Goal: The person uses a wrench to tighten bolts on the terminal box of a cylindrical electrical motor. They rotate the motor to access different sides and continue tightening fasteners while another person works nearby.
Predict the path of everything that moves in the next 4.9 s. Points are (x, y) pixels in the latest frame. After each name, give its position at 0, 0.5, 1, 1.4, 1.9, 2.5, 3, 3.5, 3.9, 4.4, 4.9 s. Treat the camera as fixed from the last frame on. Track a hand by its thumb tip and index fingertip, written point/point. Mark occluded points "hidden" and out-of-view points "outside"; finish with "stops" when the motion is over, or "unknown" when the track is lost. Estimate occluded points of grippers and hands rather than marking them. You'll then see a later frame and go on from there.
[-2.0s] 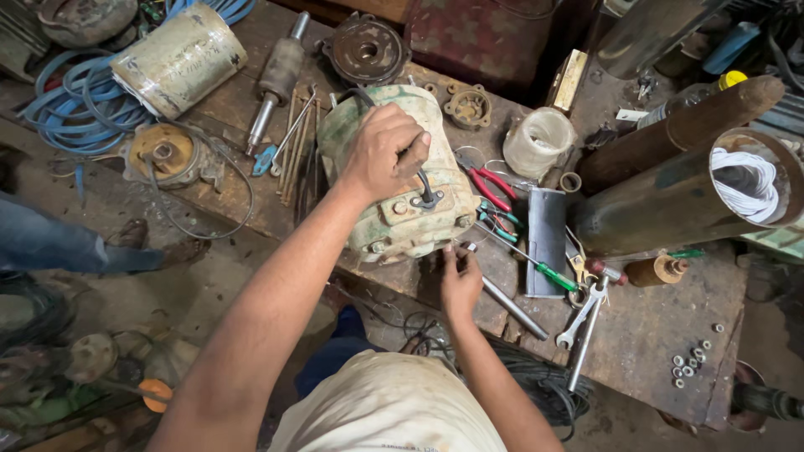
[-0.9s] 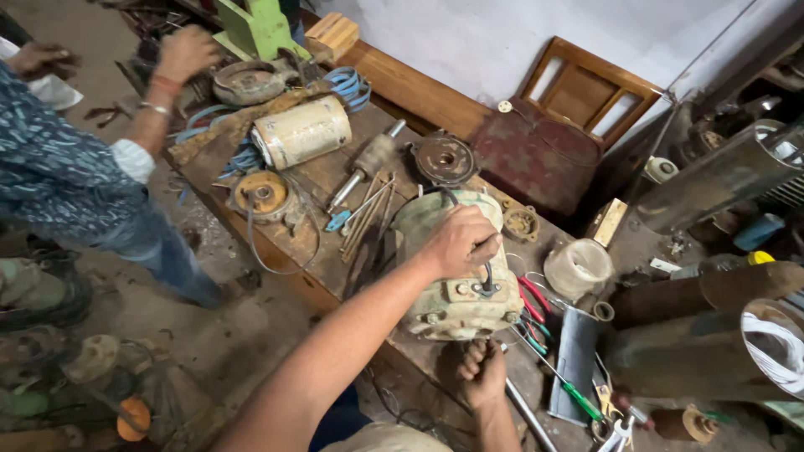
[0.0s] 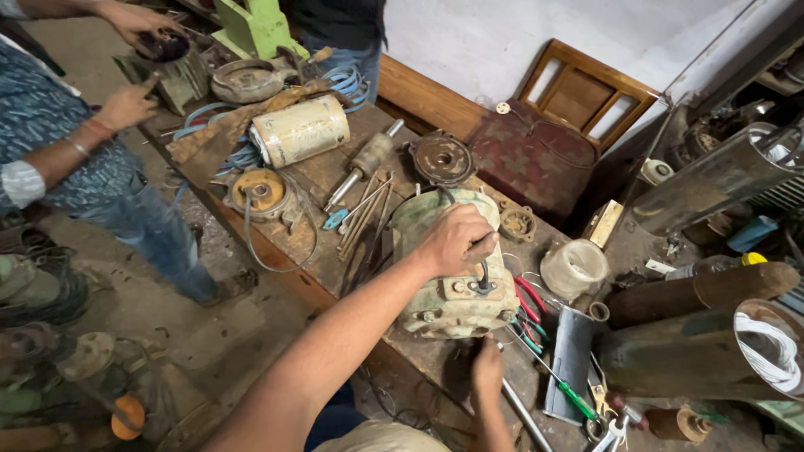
pale green electric motor: (452, 266) (448, 264) (448, 265) (452, 263) (447, 263) (456, 264) (480, 267) (468, 266) (480, 271) (450, 253) (432, 243)
small steel nut: hidden hidden hidden hidden hidden hidden hidden outside outside (419, 349) (409, 336)
left hand: (496, 237)/(480, 244) (494, 238)/(481, 242) (495, 238)/(479, 244) (495, 238)/(482, 243) (495, 238)/(480, 243) (493, 244)/(480, 243) (490, 238)/(470, 245) (471, 228)/(458, 242) (493, 238)/(473, 243) (499, 233)/(485, 238) (492, 231)/(486, 236)
right hand: (494, 329)/(480, 338) (482, 329)/(484, 334) (486, 330)/(482, 333) (485, 332)/(481, 342) (479, 331)/(482, 335) (484, 333)/(471, 336) outside outside outside (417, 353)/(426, 353) (408, 338)/(417, 340)

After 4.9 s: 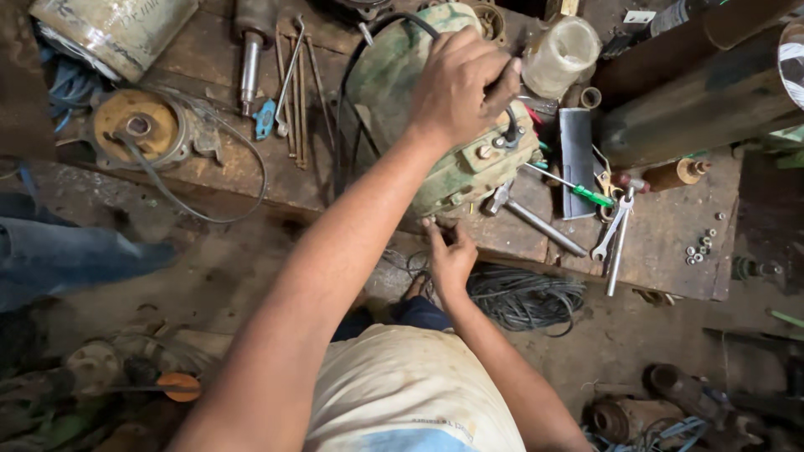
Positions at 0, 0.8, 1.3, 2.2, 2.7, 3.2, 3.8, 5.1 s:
pale green electric motor: (433, 113) (449, 121) (448, 121) (435, 112) (434, 112) (436, 113) stops
left hand: (518, 65)/(502, 73) (530, 87)/(510, 72) (525, 84)/(510, 74) (515, 62)/(496, 81) (513, 62)/(495, 79) (516, 65)/(497, 81) (510, 66)/(493, 80) (520, 77)/(502, 82)
right hand: (430, 223)/(437, 220) (442, 196)/(434, 217) (449, 210)/(437, 213) (428, 221)/(433, 224) (425, 220)/(431, 225) (444, 208)/(434, 216) (425, 219)/(429, 223) (441, 209)/(429, 228)

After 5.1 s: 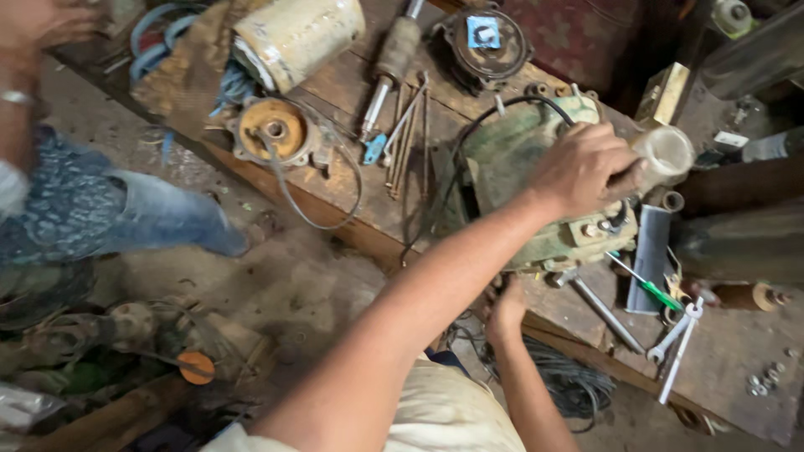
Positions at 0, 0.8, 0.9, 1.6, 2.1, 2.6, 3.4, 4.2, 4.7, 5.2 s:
long offset ring wrench: (404, 118) (404, 118) (404, 118) (404, 118) (404, 118) (407, 115) (753, 389) (753, 261) (721, 235) (718, 254)
left hand: (646, 174)/(622, 173) (651, 176)/(641, 158) (652, 177)/(642, 159) (645, 181)/(631, 166) (605, 169)/(602, 153) (386, 158)/(380, 151) (647, 338)/(626, 334) (667, 287)/(696, 232) (637, 244)/(652, 216) (651, 281)/(659, 224)
right hand: (514, 269)/(499, 284) (504, 268)/(509, 260) (499, 270)/(508, 270) (517, 263)/(501, 279) (524, 280)/(499, 287) (577, 392)/(571, 393) outside (732, 273)/(724, 269) (713, 254)/(704, 248) (748, 250)/(732, 249)

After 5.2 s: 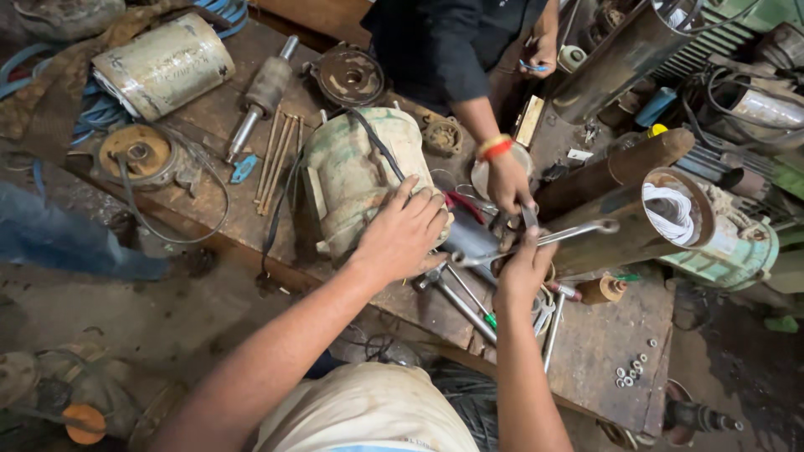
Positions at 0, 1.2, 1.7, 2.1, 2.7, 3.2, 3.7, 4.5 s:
long offset ring wrench: (534, 242) (525, 246) (412, 267) (396, 253) (495, 251) (439, 250) (488, 249) (496, 229)
left hand: (444, 260)/(441, 207) (442, 258)/(442, 208) (435, 225)/(440, 203) (435, 229)/(440, 196) (443, 259)/(437, 208) (428, 237)/(439, 203) (440, 257)/(438, 205) (435, 235)/(437, 205)
right hand: (534, 231)/(526, 232) (521, 240)/(503, 245) (413, 261)/(424, 247) (412, 263)/(419, 244) (511, 244)/(492, 249) (433, 241)/(441, 250) (502, 241)/(487, 247) (511, 218)/(495, 224)

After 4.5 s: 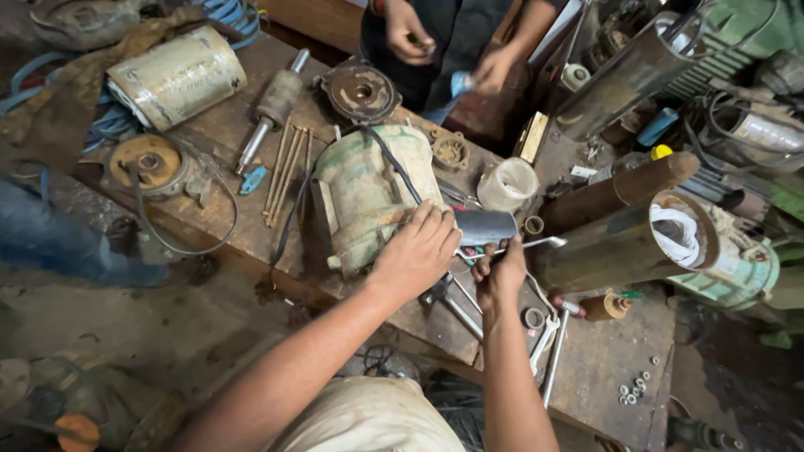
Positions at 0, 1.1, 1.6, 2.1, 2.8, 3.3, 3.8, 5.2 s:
long offset ring wrench: (509, 249) (455, 260) (533, 238) (527, 252) (478, 262) (483, 251) (501, 247) (514, 265)
left hand: (448, 254)/(451, 224) (442, 253)/(453, 223) (443, 250)/(449, 223) (454, 278)/(450, 230) (450, 256)/(459, 229) (445, 257)/(450, 223) (447, 251)/(453, 222) (450, 247)/(454, 225)
right hand: (521, 236)/(504, 242) (443, 251)/(475, 242) (576, 210)/(605, 213) (584, 218)/(615, 209) (445, 256)/(432, 227) (481, 250)/(487, 242) (536, 245)/(534, 224) (559, 259)/(560, 242)

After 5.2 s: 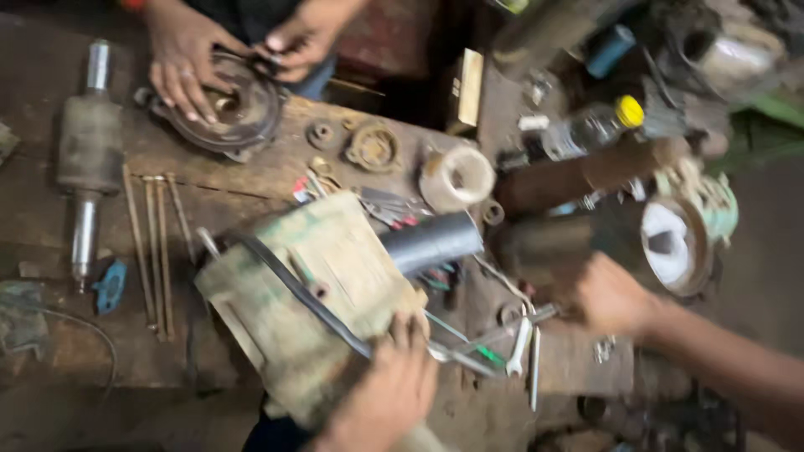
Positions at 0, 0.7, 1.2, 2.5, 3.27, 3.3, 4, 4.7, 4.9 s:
pale green electric motor: (314, 308) (341, 355) (325, 364) (279, 411) (275, 387) (272, 385) (265, 371) (272, 377) (274, 372)
long offset ring wrench: (496, 334) (519, 331) (519, 331) (484, 367) (325, 407) (325, 408) (307, 444) (321, 426) (313, 417)
small brown bottle: hidden (592, 288) (475, 275) hidden hidden hidden hidden hidden hidden
left hand: (423, 371)/(420, 334) (442, 393)/(432, 360) (436, 393)/(432, 373) outside/(414, 425) (359, 416)/(373, 385) (358, 416)/(373, 385) (349, 411)/(370, 383) stops
right hand: (548, 320)/(546, 298) (582, 287)/(628, 288) (456, 290)/(488, 264) (523, 408)/(525, 388) (335, 406)/(313, 406) (334, 406)/(312, 404) (339, 397)/(324, 412) (341, 404)/(331, 387) (338, 403)/(313, 404)

